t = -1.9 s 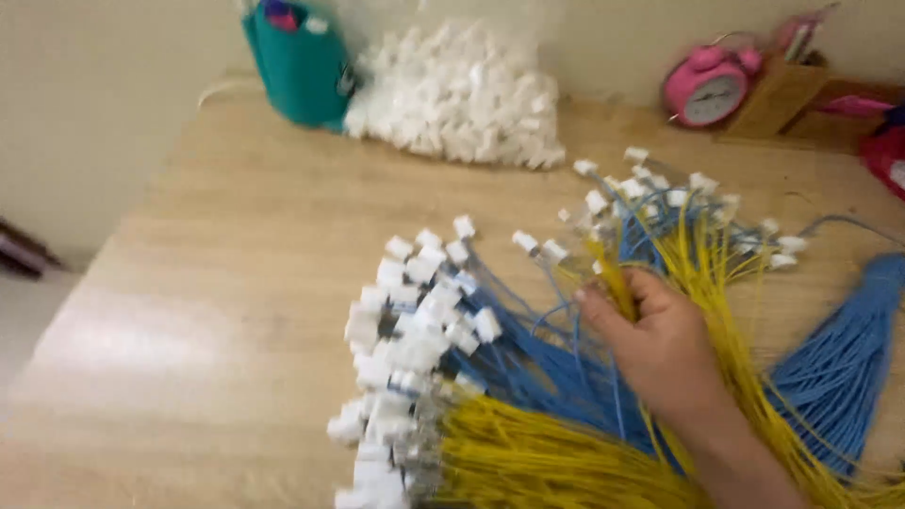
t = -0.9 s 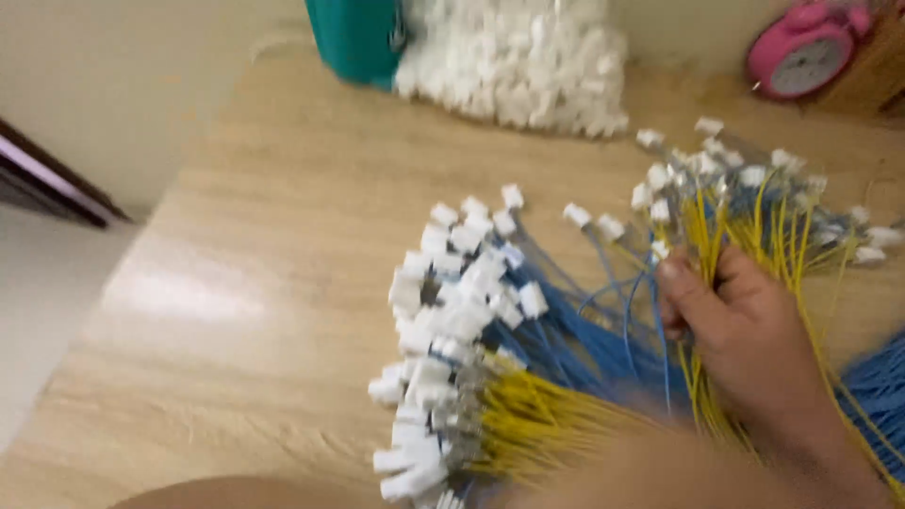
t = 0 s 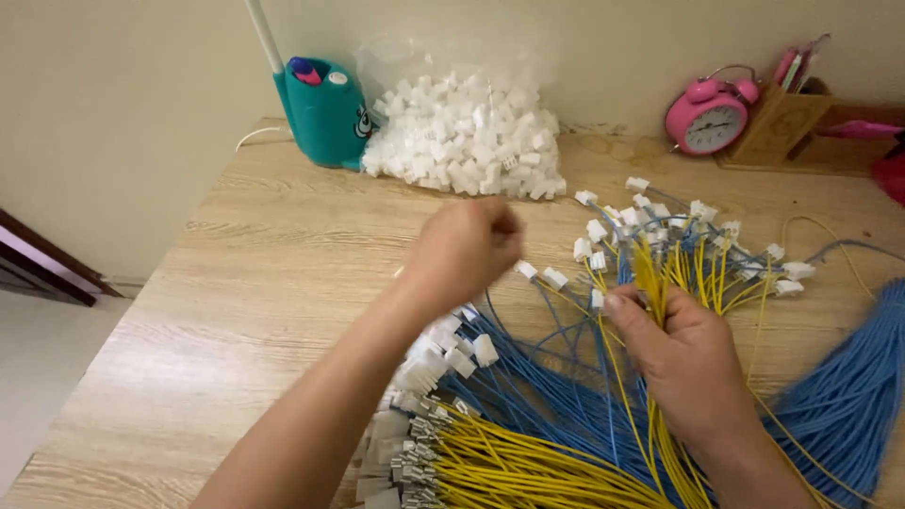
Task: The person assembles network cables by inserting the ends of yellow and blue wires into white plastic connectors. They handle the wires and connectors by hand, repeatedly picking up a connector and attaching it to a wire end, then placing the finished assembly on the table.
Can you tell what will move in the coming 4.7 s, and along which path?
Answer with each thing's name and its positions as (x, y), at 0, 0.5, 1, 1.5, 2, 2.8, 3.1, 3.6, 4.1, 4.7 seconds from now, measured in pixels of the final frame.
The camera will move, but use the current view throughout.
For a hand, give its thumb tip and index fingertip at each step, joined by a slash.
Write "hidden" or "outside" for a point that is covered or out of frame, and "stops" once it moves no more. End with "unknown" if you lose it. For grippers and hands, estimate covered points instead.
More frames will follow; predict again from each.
small bunch of yellow wires with metal tips: (652, 286) (665, 281) (654, 275) (661, 311) (642, 323) (635, 323) (618, 330) (643, 311) (636, 284) (624, 286)
white connector on blue wire: hidden hidden hidden (550, 279) (555, 290) (561, 295) (564, 310) (577, 284) (673, 278) (673, 278)
left hand: (507, 254)/(514, 234) (656, 249)/(608, 267) (672, 138)/(641, 193) (550, 256)/(559, 261) (557, 267)/(570, 275) (566, 274)/(565, 281) (576, 292)/(568, 304) (587, 263)/(583, 271) (573, 248)/(578, 239) (511, 335)/(498, 324)
right hand: (612, 302)/(609, 305) (626, 293)/(632, 307) (638, 299)/(639, 302) (620, 327)/(623, 322) (608, 322)/(616, 328) (608, 332)/(629, 347) (597, 340)/(610, 341) (626, 313)/(639, 296) (616, 302)/(615, 317) (610, 295)/(603, 307)

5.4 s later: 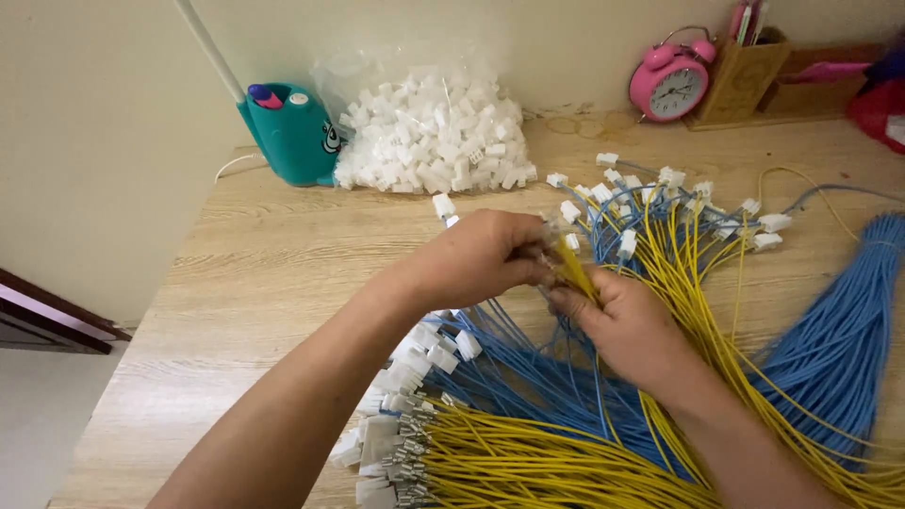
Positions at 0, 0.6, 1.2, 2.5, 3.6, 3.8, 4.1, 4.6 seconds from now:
small bunch of yellow wires with metal tips: (577, 271) (587, 267) (591, 270) (626, 258) (643, 258) (634, 275) (629, 276) (623, 281)
white connector on blue wire: (444, 206) (457, 229) (469, 209) (544, 270) (548, 269) (547, 272) stops
left hand: (548, 276)/(542, 264) (429, 282)/(437, 269) (456, 200)/(459, 207) (575, 276)/(577, 267) (536, 265)/(549, 252) (532, 268)/(553, 252) (533, 271)/(553, 261) (531, 270)/(550, 259)
right hand: (556, 289)/(554, 288) (573, 280)/(566, 309) (573, 289)/(563, 307) (613, 276)/(620, 290) (612, 276)/(598, 262) (601, 289)/(606, 297) (593, 301)/(601, 305) (591, 304)/(598, 310)

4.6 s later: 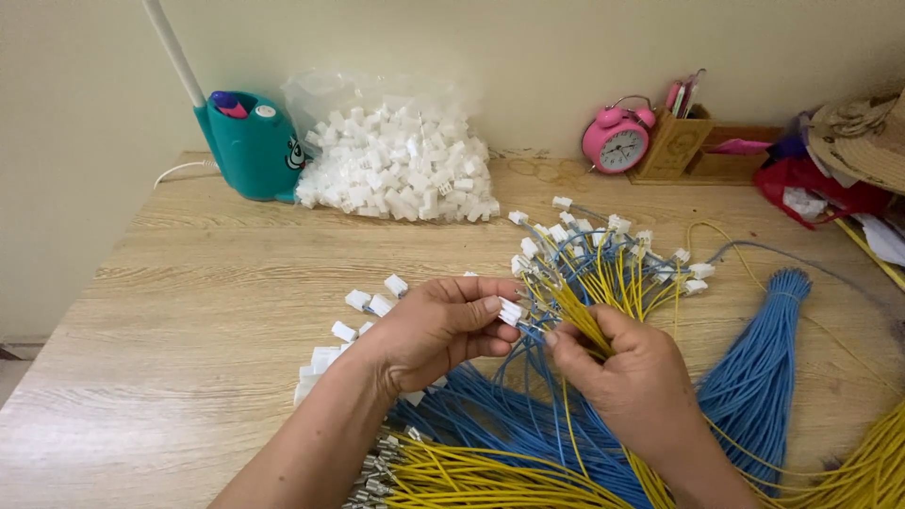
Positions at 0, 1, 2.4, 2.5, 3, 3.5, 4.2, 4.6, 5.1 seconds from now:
small bunch of yellow wires with metal tips: (583, 320) (580, 317) (572, 322) (565, 325) (599, 297) (612, 284) (592, 286) (582, 298) (581, 310)
white connector on blue wire: (509, 311) (518, 314) (530, 325) (525, 326) (538, 288) (660, 291) stops
white connector on blue wire: hidden hidden hidden hidden hidden hidden hidden (480, 263) (496, 291)
left hand: (499, 305)/(517, 295) (506, 304)/(520, 298) (517, 308)/(525, 303) (515, 309)/(525, 305) (531, 277)/(537, 281) (513, 260)/(531, 216) (410, 296)/(408, 273) (514, 272)/(507, 261) (526, 298)/(524, 303)
right hand: (553, 340)/(559, 347) (558, 340)/(589, 361) (551, 340)/(575, 364) (543, 340)/(559, 360) (585, 307)/(574, 302) (589, 294)/(573, 293) (578, 305)/(569, 325) (569, 312)/(582, 334) (563, 320)/(568, 333)

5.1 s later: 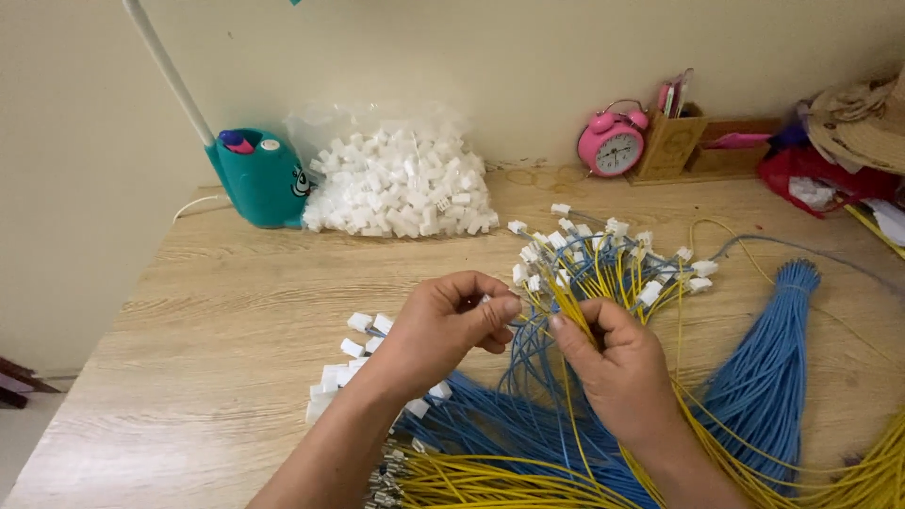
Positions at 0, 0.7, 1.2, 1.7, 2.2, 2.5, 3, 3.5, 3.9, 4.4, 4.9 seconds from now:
small bunch of yellow wires with metal tips: (574, 314) (571, 308) (566, 308) (599, 309) (559, 327) (555, 331) (563, 327) (573, 319) (569, 324) (558, 322) (564, 305)
white connector on blue wire: (488, 300) hidden hidden (494, 303) (499, 311) (501, 317) (503, 313) (500, 314) (504, 316) (511, 315) (520, 310)
left hand: (516, 305)/(516, 310) (508, 298)/(511, 303) (512, 303)/(514, 310) (487, 283)/(499, 288) (495, 292)/(493, 297) (502, 297)/(494, 301) (500, 296)/(492, 298) (496, 293)/(503, 300) (501, 298)/(500, 301) (507, 303)/(511, 302) (516, 307)/(522, 297)
right hand: (557, 324)/(563, 337) (560, 321)/(561, 338) (548, 319)/(557, 352) (558, 330)/(563, 324) (541, 339)/(563, 361) (543, 342)/(560, 360) (541, 336)/(552, 344) (545, 332)/(554, 342) (543, 334)/(561, 353) (536, 333)/(545, 347) (552, 322)/(551, 341)

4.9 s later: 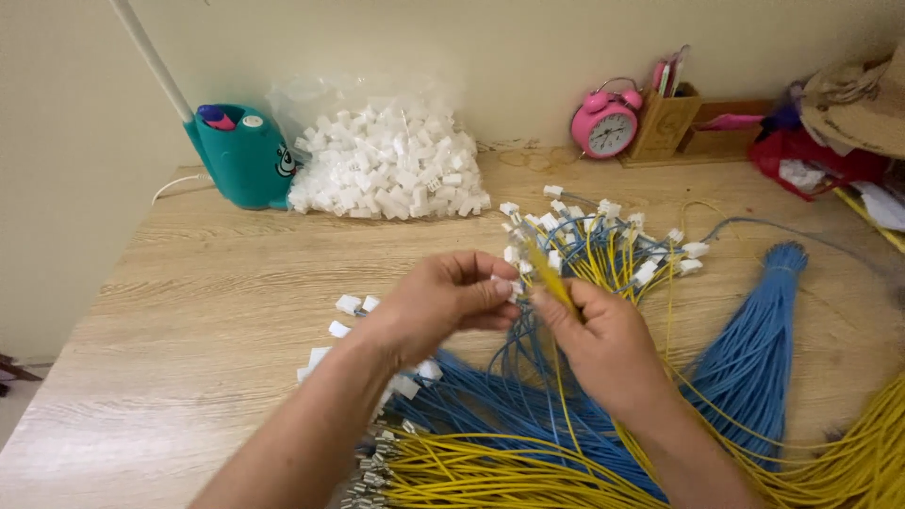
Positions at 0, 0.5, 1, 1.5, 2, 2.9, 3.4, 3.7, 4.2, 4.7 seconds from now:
small bunch of yellow wires with metal tips: (554, 283) (580, 268) (556, 285) (547, 283) (538, 286) (527, 289) (533, 287) (532, 289) (553, 297) (546, 306)
white connector on blue wire: (509, 288) (517, 229) hidden hidden hidden hidden hidden hidden hidden hidden
white connector on blue wire: hidden hidden hidden hidden hidden (370, 306) (370, 306) (373, 307) (465, 274) (483, 289)
left hand: (506, 285)/(511, 276) (512, 242)/(513, 206) (539, 278)/(540, 285) (505, 287)/(505, 286) (473, 279)/(476, 272) (370, 322)/(390, 306) (357, 327)/(357, 299) (366, 312)/(375, 302) (456, 267)/(465, 261) (471, 279)/(492, 273)
right hand: (542, 300)/(541, 319) (558, 281)/(559, 299) (536, 299)/(538, 314) (536, 287)/(532, 326) (524, 300)/(531, 316) (520, 303)/(516, 330) (525, 306)/(525, 336) (524, 309)/(524, 338) (534, 311)/(542, 332) (524, 317)/(530, 324)

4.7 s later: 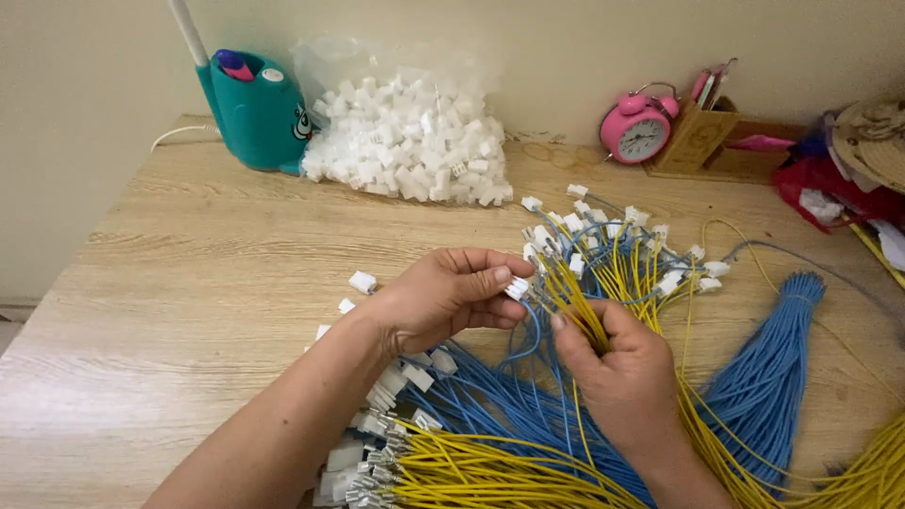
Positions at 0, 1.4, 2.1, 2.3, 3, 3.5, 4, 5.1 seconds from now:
small bunch of yellow wires with metal tips: (583, 314) (578, 307) (616, 278) (604, 277) (577, 306) (598, 299) (611, 297) (608, 311)
white connector on blue wire: (516, 288) (530, 305) (551, 265) (551, 266) hidden hidden hidden hidden
white connector on blue wire: (362, 281) (362, 281) (362, 281) (362, 281) (362, 281) (363, 281) (395, 243) (541, 281)
left hand: (508, 276)/(527, 272) (520, 296)/(526, 286) (545, 257)/(543, 252) (558, 225)/(560, 214) (551, 301)/(564, 299) (370, 297)/(376, 265) (396, 255)/(399, 243) (527, 282)/(541, 269)
right hand: (558, 323)/(562, 331) (560, 320)/(565, 346) (600, 298)/(581, 293) (590, 299)/(568, 304) (568, 317)/(571, 306) (578, 314)/(598, 344) (584, 311)/(582, 307) (585, 319)/(602, 334)

